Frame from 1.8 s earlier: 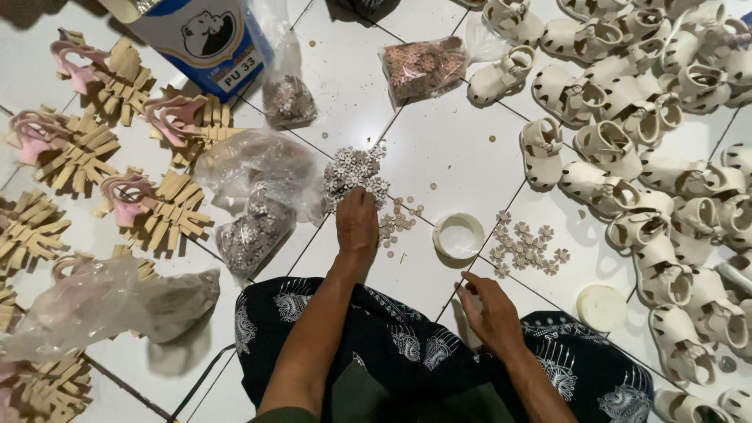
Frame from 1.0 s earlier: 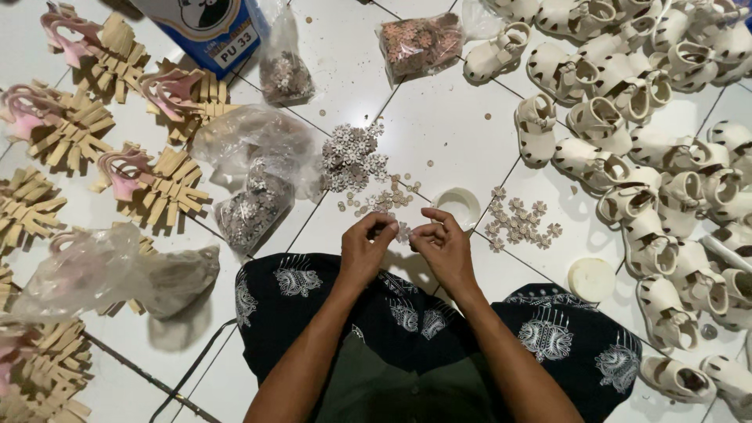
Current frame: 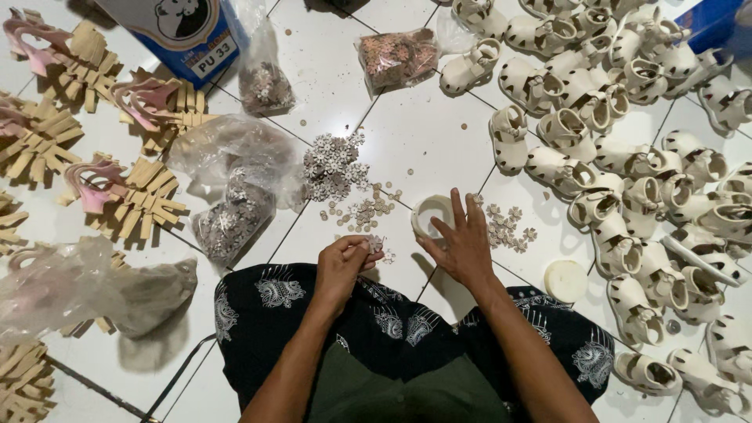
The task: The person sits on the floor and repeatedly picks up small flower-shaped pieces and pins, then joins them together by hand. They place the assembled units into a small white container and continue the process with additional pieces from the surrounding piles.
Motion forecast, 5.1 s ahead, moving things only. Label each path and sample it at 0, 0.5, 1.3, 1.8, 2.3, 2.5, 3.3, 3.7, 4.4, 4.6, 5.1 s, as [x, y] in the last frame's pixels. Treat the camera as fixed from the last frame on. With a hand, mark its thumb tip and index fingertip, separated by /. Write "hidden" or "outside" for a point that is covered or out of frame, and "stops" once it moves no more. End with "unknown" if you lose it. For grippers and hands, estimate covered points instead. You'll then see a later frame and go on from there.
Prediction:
small pale flower cutout: [374, 244] [372, 253] [393, 249] [397, 246] [398, 247] [397, 252] [351, 253] [350, 258] [372, 249] [380, 246] [382, 244]
left hand: [366, 243]/[373, 240] [364, 251]/[369, 249] [385, 248]/[393, 244] [389, 249]/[395, 242] [390, 251]/[396, 246] [387, 250]/[395, 245] [341, 254]/[350, 250] [338, 260]/[347, 256] [360, 249]/[368, 246] [367, 246]/[377, 244] [372, 244]/[381, 241]
right hand: [421, 243]/[434, 222] [419, 243]/[435, 223] [414, 278]/[409, 261] [404, 271]/[398, 249] [403, 272]/[398, 248] [406, 274]/[405, 256] [390, 253]/[389, 232] [374, 244]/[373, 224] [414, 244]/[420, 227] [417, 246]/[423, 227] [412, 250]/[422, 222]

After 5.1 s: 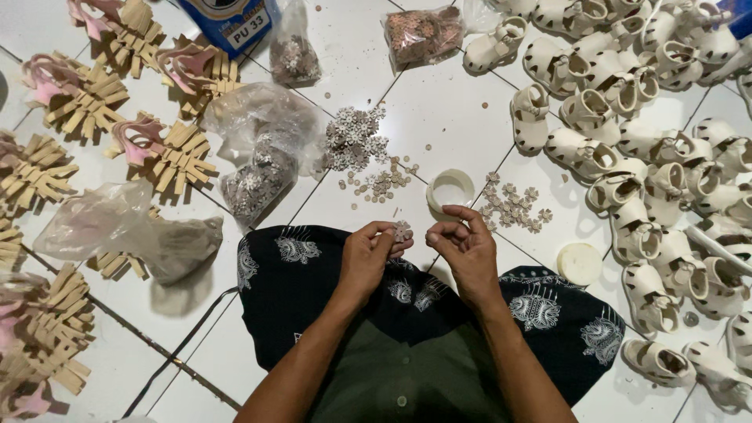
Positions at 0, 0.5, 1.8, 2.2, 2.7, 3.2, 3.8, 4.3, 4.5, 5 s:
small pale flower cutout: [402, 231] [406, 233] [417, 248] [414, 246] [417, 248] [482, 230] hidden hidden hidden hidden
tiny beige disc: [428, 236] [419, 237] [418, 248] [414, 246] [417, 248] hidden hidden hidden hidden hidden
left hand: [392, 230]/[401, 228] [395, 232]/[405, 229] [416, 246]/[421, 246] [393, 231]/[414, 245] [384, 228]/[413, 244] [388, 244]/[406, 250] [356, 219]/[359, 229] [357, 197]/[355, 198] [374, 202]/[372, 188] [381, 214]/[378, 210]
right hand: [431, 238]/[443, 210] [425, 240]/[437, 216] [427, 241]/[438, 216] [431, 239]/[437, 217] [432, 243]/[439, 218] [483, 228]/[500, 211] [531, 223]/[543, 212] [476, 240]/[485, 223] [468, 249]/[474, 231] [430, 243]/[439, 223]

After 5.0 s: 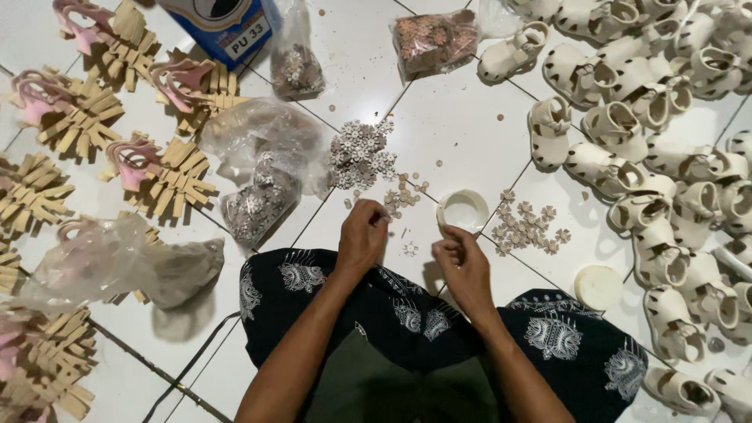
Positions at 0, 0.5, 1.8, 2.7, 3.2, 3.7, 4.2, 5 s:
small pale flower cutout: [387, 216] [417, 242] [395, 250] [420, 237] [423, 236] [425, 238] [414, 240] [366, 247]
left hand: [386, 218]/[383, 215] [419, 244]/[415, 229] [387, 251]/[392, 248] [411, 240]/[418, 239] [414, 242]/[422, 238] [415, 246]/[423, 240] [402, 241]/[412, 243] [355, 250]/[365, 250]
right hand: [436, 248]/[444, 228] [431, 248]/[434, 222] [446, 238]/[462, 221] [434, 263]/[426, 242] [432, 263]/[424, 240] [431, 266]/[424, 241] [463, 265]/[477, 248] [410, 219]/[412, 198]

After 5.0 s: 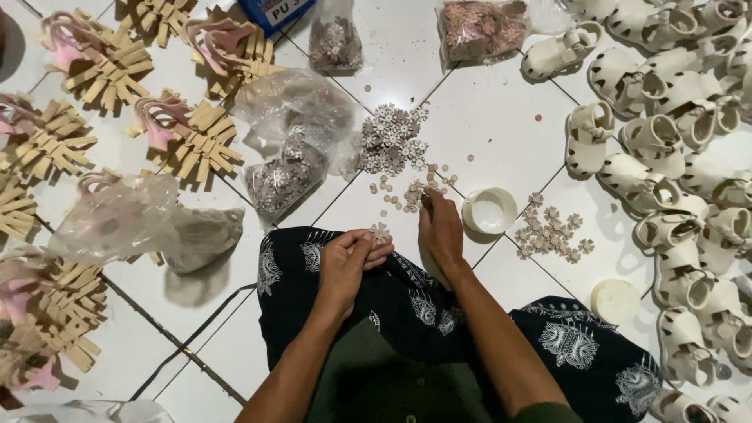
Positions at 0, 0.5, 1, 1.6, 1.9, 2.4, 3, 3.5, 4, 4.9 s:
small pale flower cutout: [380, 234] [406, 235] [429, 234] [435, 243] [436, 249] [435, 251] [425, 251] [432, 257] [433, 259] [516, 229]
left hand: [368, 236]/[378, 237] [396, 235]/[406, 237] [419, 236]/[428, 236] [423, 242]/[435, 243] [429, 251]/[436, 250] [429, 251]/[436, 251] [411, 237]/[430, 250] [429, 258]/[435, 259] [432, 260]/[435, 263] [433, 267]/[433, 254]
right hand: [424, 211]/[429, 191] [444, 236]/[455, 216] [440, 245]/[456, 221] [453, 237]/[464, 211] [446, 242]/[461, 214] [445, 245]/[458, 217] [437, 255]/[453, 222] [445, 252]/[455, 223] [444, 256]/[455, 227] [518, 226]/[532, 214]

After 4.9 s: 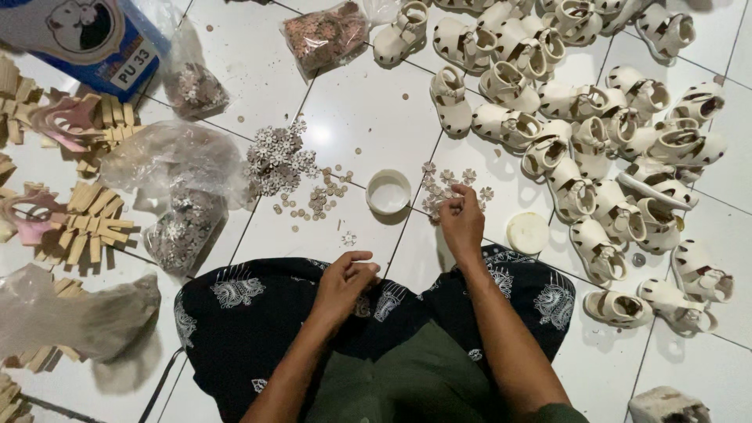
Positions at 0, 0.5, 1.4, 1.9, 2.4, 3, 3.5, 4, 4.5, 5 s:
small pale flower cutout: hidden hidden hidden hidden [322, 226] [339, 236] [354, 235] [368, 235] [366, 243] [347, 250]
left hand: [375, 269]/[373, 257] [309, 239]/[315, 249] [312, 226]/[316, 241] [299, 196]/[297, 184] [315, 230]/[314, 228] [311, 233]/[309, 226] [320, 237]/[322, 245] [339, 236]/[341, 249] [362, 245]/[367, 245] [341, 249]/[345, 244]
right hand: [442, 204]/[451, 188] [464, 202]/[475, 186] [375, 248]/[374, 221] [382, 276]/[382, 255] [364, 263]/[369, 239] [347, 238]/[354, 211] [363, 239]/[370, 211] [378, 233]/[385, 206] [379, 243]/[382, 216] [401, 221]/[409, 200]

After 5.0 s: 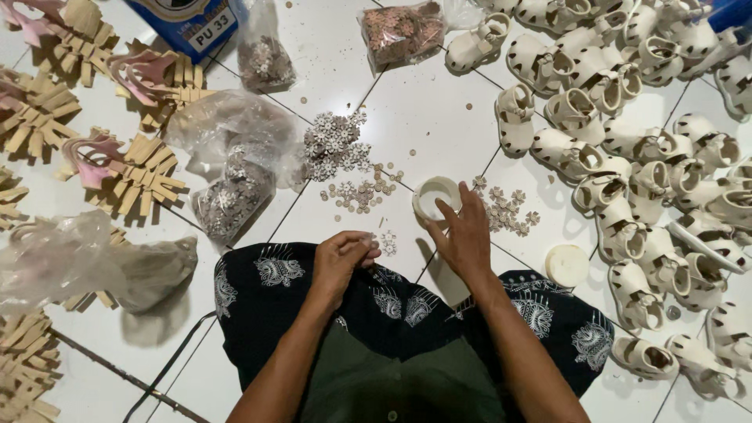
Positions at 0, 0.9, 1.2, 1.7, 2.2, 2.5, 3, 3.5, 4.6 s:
small pale flower cutout: [371, 243] [369, 247] [386, 240] [393, 234] [394, 234] [394, 234] [389, 240] [357, 237] [373, 241]
left hand: [366, 241]/[370, 237] [358, 241]/[368, 241] [372, 237]/[382, 237] [383, 235]/[393, 237] [384, 238]/[395, 240] [386, 238]/[396, 240] [378, 239]/[388, 244] [345, 238]/[357, 241] [359, 238]/[372, 242]
right hand: [428, 224]/[439, 205] [426, 227]/[441, 227] [423, 261]/[419, 247] [404, 262]/[395, 238] [403, 264]/[394, 237] [402, 265]/[394, 238] [425, 268]/[439, 246] [404, 240]/[409, 221] [407, 242]/[412, 219]

